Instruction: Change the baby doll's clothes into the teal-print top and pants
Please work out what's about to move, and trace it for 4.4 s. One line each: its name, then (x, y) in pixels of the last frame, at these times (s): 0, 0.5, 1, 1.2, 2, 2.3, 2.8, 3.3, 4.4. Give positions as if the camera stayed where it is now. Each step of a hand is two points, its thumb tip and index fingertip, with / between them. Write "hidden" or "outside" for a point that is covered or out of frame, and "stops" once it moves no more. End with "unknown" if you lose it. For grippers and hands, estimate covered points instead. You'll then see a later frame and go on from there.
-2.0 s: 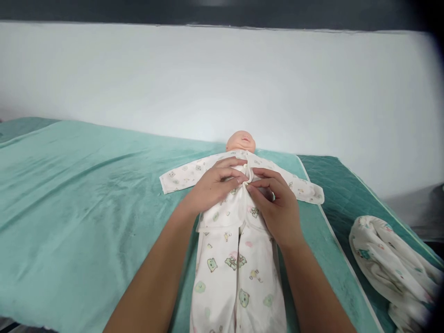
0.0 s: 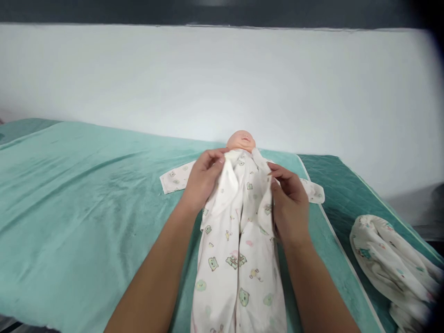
white printed baby top: (225, 188) (206, 194) (278, 192) (277, 214) (280, 196) (280, 207) (195, 202) (198, 199) (201, 199)
baby doll: (241, 162) (241, 162) (241, 162) (241, 162) (241, 162) (241, 162) (229, 176) (233, 176) (233, 178)
left hand: (223, 159)/(224, 162) (214, 166)/(211, 162) (195, 163)/(202, 156) (209, 168)/(219, 161) (191, 170)/(196, 159) (193, 171)/(201, 157) (194, 169)/(200, 160) (187, 169)/(197, 158) (194, 169)/(197, 155)
right hand: (274, 179)/(273, 178) (267, 178)/(269, 175) (293, 177)/(293, 167) (271, 172)/(265, 163) (286, 167)/(282, 166) (260, 156)/(255, 151) (201, 171)/(200, 161) (205, 167)/(203, 161) (206, 162)/(199, 153)

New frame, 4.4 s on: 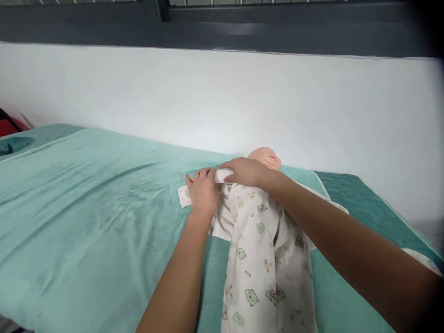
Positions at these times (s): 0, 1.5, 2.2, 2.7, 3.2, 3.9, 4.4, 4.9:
white printed baby top: (223, 216) (304, 217) (303, 215) (306, 214) (313, 217) (328, 224) stops
white baby pants with green bear print: (266, 265) (266, 265) (266, 265) (266, 265) (266, 265) (258, 267) (262, 273) (261, 277)
baby doll: (258, 196) (251, 178) (239, 169) (239, 171) (241, 177) (255, 191) stops
left hand: (214, 182)/(217, 169) (293, 192)/(292, 189) (282, 172)/(285, 171) (285, 179)/(285, 177) (291, 185)/(290, 180) (242, 187)/(244, 174) (237, 189)/(242, 191) (249, 192)/(249, 188)
right hand: (228, 177)/(219, 167) (310, 192)/(304, 188) (323, 191)/(320, 187) (330, 189)/(322, 184) unknown

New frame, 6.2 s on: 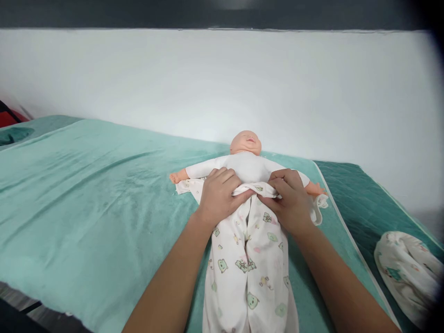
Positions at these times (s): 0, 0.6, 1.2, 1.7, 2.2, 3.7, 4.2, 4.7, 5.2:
white baby pants with green bear print: (248, 257) (249, 257) (249, 257) (251, 274) (251, 274) (250, 279) (250, 275) stops
left hand: (253, 188)/(236, 193) (252, 186)/(235, 194) (244, 185)/(229, 197) (233, 203)/(223, 212) (232, 202)/(221, 211) (228, 216)/(233, 221) (224, 217)/(232, 218) stops
right hand: (259, 190)/(268, 193) (258, 190)/(274, 199) (262, 189)/(275, 196) (267, 196)/(284, 205) (276, 207)/(283, 205) (266, 222)/(275, 226) (270, 234)/(281, 232) (275, 243)/(277, 224) (273, 233)/(286, 242)

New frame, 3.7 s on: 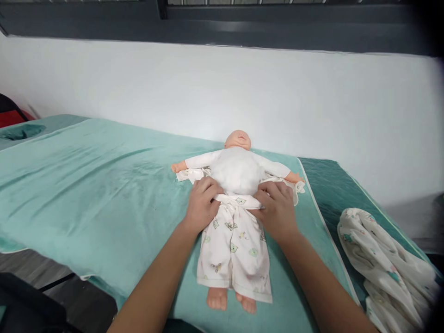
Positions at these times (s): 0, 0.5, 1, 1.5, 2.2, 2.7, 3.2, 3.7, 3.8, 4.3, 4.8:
left hand: (218, 194)/(222, 198) (215, 195)/(221, 196) (216, 194)/(222, 195) (215, 194)/(220, 195) (214, 192)/(220, 191) (214, 192)/(220, 191) (214, 192)/(219, 190) (214, 192)/(218, 191) (214, 192)/(218, 191) (215, 191)/(219, 191) (217, 188)/(222, 188)
right hand: (249, 199)/(255, 202) (252, 209)/(261, 208) (255, 216)/(259, 203) (254, 209)/(265, 216) (268, 184)/(265, 170) (253, 173)/(248, 170) (264, 176)/(257, 169) (262, 174)/(257, 165) (262, 173)/(256, 166) (263, 171)/(261, 163) (237, 201)/(243, 186)

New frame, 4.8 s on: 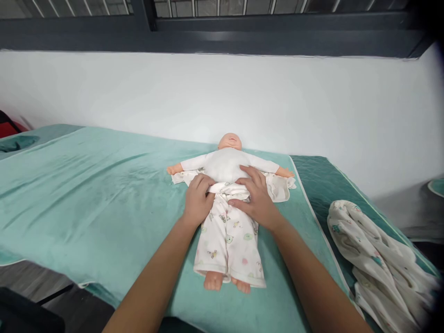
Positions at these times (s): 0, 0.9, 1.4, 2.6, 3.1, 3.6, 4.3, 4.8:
white baby pants with green bear print: (229, 232) (230, 232) (230, 233) (234, 234) (232, 234) (232, 226) (230, 229) (240, 231)
left hand: (211, 189)/(215, 188) (216, 205)/(216, 205) (217, 203)/(220, 198) (209, 209)/(211, 199) (212, 208)/(212, 202) (213, 202)/(215, 195) (209, 215)/(211, 209) (237, 297)/(219, 218)
right hand: (230, 200)/(236, 186) (236, 195)/(247, 187) (236, 198)/(246, 193) (251, 218)/(255, 206) (247, 209)/(264, 217) (252, 203)/(255, 208) (251, 203)/(257, 209) (255, 210)/(255, 203)

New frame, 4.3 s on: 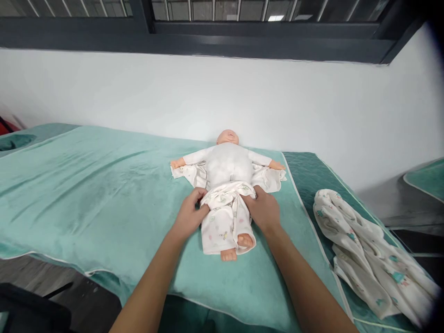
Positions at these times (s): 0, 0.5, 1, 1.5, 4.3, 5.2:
white baby pants with green bear print: (227, 216) (235, 216) (235, 224) (231, 254) hidden hidden
left hand: (208, 203)/(210, 198) (234, 270)/(217, 204) (230, 249)/(222, 198) (224, 263)/(222, 226) unknown
right hand: (245, 193)/(251, 198) (249, 198)/(249, 193) (242, 239)/(246, 219) (256, 260)/(256, 246) unknown

